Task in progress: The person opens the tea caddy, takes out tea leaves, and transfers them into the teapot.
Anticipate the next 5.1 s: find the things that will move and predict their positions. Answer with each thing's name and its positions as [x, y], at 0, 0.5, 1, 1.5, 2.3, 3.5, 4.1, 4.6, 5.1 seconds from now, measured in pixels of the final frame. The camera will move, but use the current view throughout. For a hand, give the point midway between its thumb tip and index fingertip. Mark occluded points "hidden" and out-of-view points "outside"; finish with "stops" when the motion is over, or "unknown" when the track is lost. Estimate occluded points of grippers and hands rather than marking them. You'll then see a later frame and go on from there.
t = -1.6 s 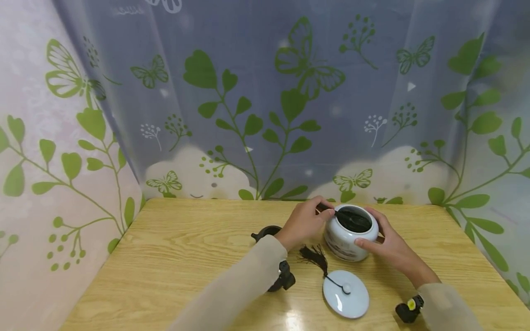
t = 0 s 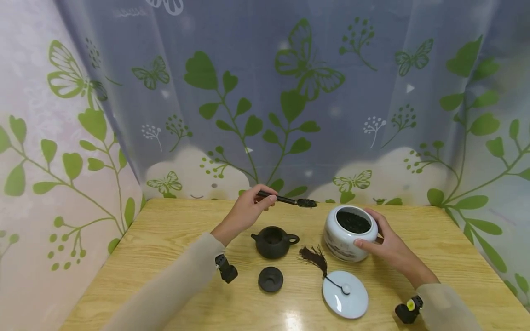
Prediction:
dark long-handled tea scoop: [287, 200] [264, 209] [249, 216] [248, 222] [252, 222] [257, 215] [270, 213] [287, 212] [301, 212]
left hand: [276, 195] [254, 203] [242, 210] [243, 216] [247, 216] [250, 209] [262, 207] [277, 206] [290, 205]

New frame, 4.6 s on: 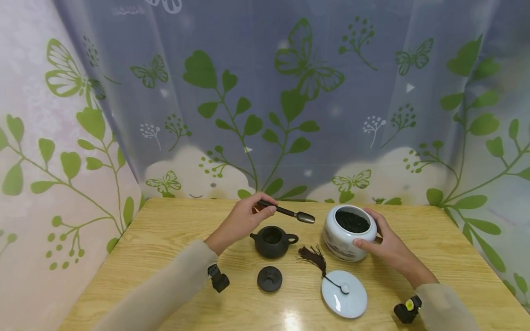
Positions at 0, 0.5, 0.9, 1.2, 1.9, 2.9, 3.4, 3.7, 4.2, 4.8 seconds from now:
dark long-handled tea scoop: [287, 211] [300, 212] [309, 212] [315, 211] [327, 209] [339, 218] [338, 219] [337, 219] [339, 219] [334, 213]
left hand: [277, 205] [289, 205] [299, 206] [303, 204] [318, 204] [336, 216] [341, 220] [341, 220] [337, 214] [325, 206]

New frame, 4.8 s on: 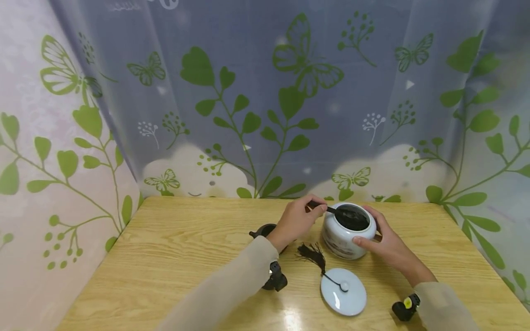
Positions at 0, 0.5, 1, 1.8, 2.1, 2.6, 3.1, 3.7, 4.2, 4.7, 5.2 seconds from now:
dark long-handled tea scoop: [333, 211] [319, 205] [292, 202] [271, 207] [264, 210] [251, 214] [247, 219] [247, 218] [249, 220] [251, 220] [244, 214]
left hand: [324, 204] [307, 199] [282, 197] [262, 201] [255, 204] [243, 208] [240, 213] [242, 213] [244, 215] [244, 215] [237, 210]

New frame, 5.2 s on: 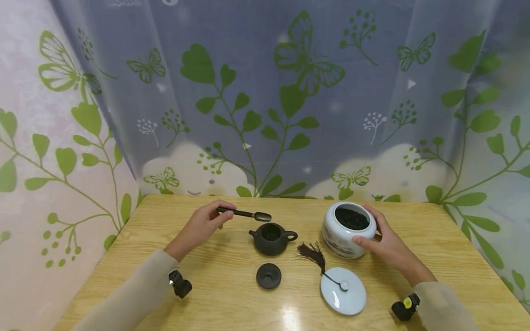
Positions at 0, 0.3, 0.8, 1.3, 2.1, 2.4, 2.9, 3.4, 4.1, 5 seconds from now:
dark long-handled tea scoop: [243, 213] [240, 214] [234, 211] [220, 210] [203, 218] [201, 220] [200, 224] [197, 230] [197, 233] [196, 234]
left hand: [236, 209] [232, 209] [227, 207] [215, 206] [200, 212] [199, 214] [196, 223] [192, 233] [192, 236] [224, 226]
right hand: [355, 217] [354, 216] [354, 216] [355, 216] [354, 216] [355, 216] [355, 216] [364, 215] [367, 223] [314, 247]

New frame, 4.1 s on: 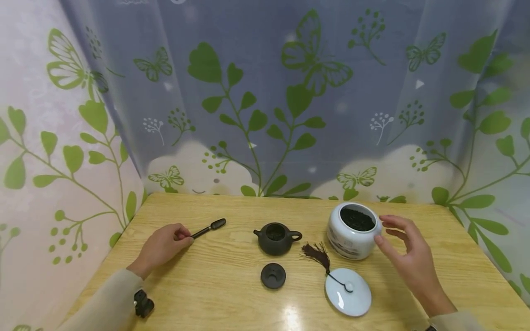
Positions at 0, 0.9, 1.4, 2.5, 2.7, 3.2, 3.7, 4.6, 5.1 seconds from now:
small dark round teapot lid: [273, 276] [273, 276] [273, 276] [273, 276] [275, 275] [280, 264] [280, 244] [275, 232] [275, 233]
left hand: [197, 235] [229, 225] [250, 225] [262, 230] stops
right hand: [373, 225] [319, 248] [294, 253] [269, 266] [272, 266] [279, 257] [279, 240] [274, 226] [274, 227]

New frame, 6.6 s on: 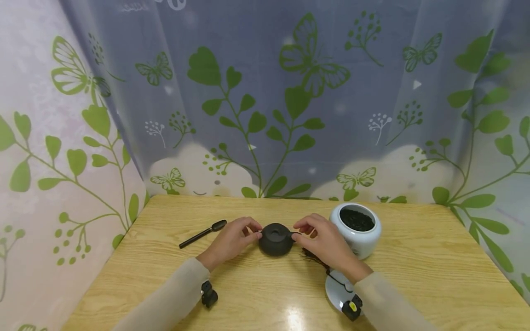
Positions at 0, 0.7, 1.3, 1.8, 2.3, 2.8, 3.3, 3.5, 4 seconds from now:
white porcelain caddy lid with tassel: [344, 292] [344, 292] [344, 292] [344, 292] [344, 292] [344, 292] [350, 294] [350, 294] [355, 277]
left hand: [263, 230] [269, 225] [284, 230] [301, 238] [322, 254] [344, 273] [349, 284] [348, 284] [349, 266]
right hand: [291, 229] [325, 238] [363, 224] [370, 216] [361, 217] [357, 217] unknown

